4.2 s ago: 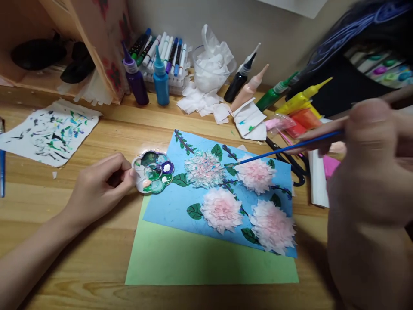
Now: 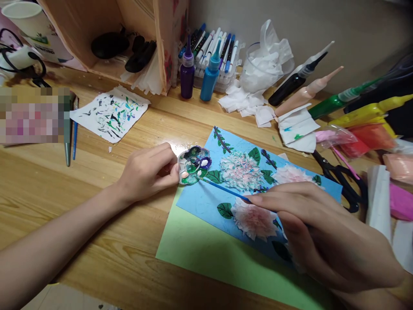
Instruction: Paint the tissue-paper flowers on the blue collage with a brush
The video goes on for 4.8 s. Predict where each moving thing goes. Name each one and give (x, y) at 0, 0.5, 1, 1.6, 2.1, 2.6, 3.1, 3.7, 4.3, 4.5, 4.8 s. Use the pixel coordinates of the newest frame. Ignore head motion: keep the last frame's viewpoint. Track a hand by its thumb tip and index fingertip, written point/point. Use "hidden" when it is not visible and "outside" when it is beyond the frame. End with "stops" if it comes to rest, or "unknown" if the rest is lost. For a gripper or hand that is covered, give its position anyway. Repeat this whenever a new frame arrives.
blue paintbrush: hidden hidden (232, 196) (239, 185) (234, 195) (237, 194) (352, 154) (366, 156) (362, 155) (349, 151) (354, 160)
left hand: (176, 165)/(170, 172) (176, 164)/(170, 172) (176, 164)/(170, 173) (176, 164)/(171, 172) (175, 164)/(170, 173) (175, 165)/(170, 173) (174, 159)/(168, 168) (173, 157)/(169, 166) stops

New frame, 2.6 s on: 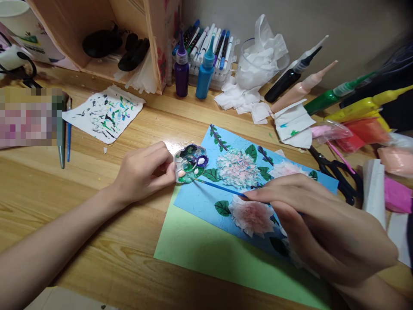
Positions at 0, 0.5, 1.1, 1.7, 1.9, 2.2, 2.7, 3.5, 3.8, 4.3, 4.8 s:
blue paintbrush: (232, 192) (346, 148) (359, 150) (355, 149) (342, 145) (347, 154) (359, 177) (332, 197) (342, 207) (323, 232) (333, 239)
flower-shaped paint palette: (190, 163) (187, 161) (186, 161) (186, 161) (185, 161) (185, 159) (182, 157) (165, 140) stops
left hand: (172, 164)/(166, 172) (170, 159)/(164, 168) (169, 156)/(165, 166) (171, 156)/(165, 166) (171, 156)/(164, 166) (171, 154)/(163, 164) (168, 152)/(162, 161) (151, 140)/(145, 148) stops
right hand: (271, 206)/(250, 204) outside outside/(399, 145) outside/(395, 144) outside/(367, 139) outside/(367, 144) outside/(369, 166) outside/(343, 192) outside/(363, 211) (371, 252)/(328, 238) (387, 261)/(339, 247)

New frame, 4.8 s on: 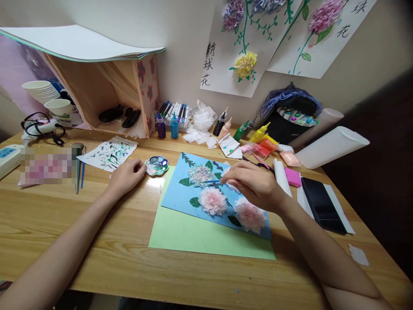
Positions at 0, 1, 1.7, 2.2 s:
blue paintbrush: (218, 182) (194, 177) (195, 181) (246, 169)
flower-shaped paint palette: (156, 165) (162, 162) (165, 163) (157, 162)
right hand: (229, 182)/(222, 185) (219, 189)/(205, 182) (223, 192)/(210, 186) (288, 163)/(261, 169)

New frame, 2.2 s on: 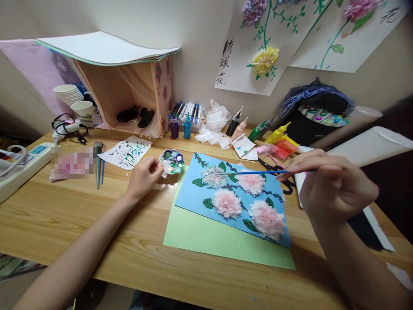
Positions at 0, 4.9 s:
left hand: (161, 165)/(158, 170) (170, 163)/(164, 165)

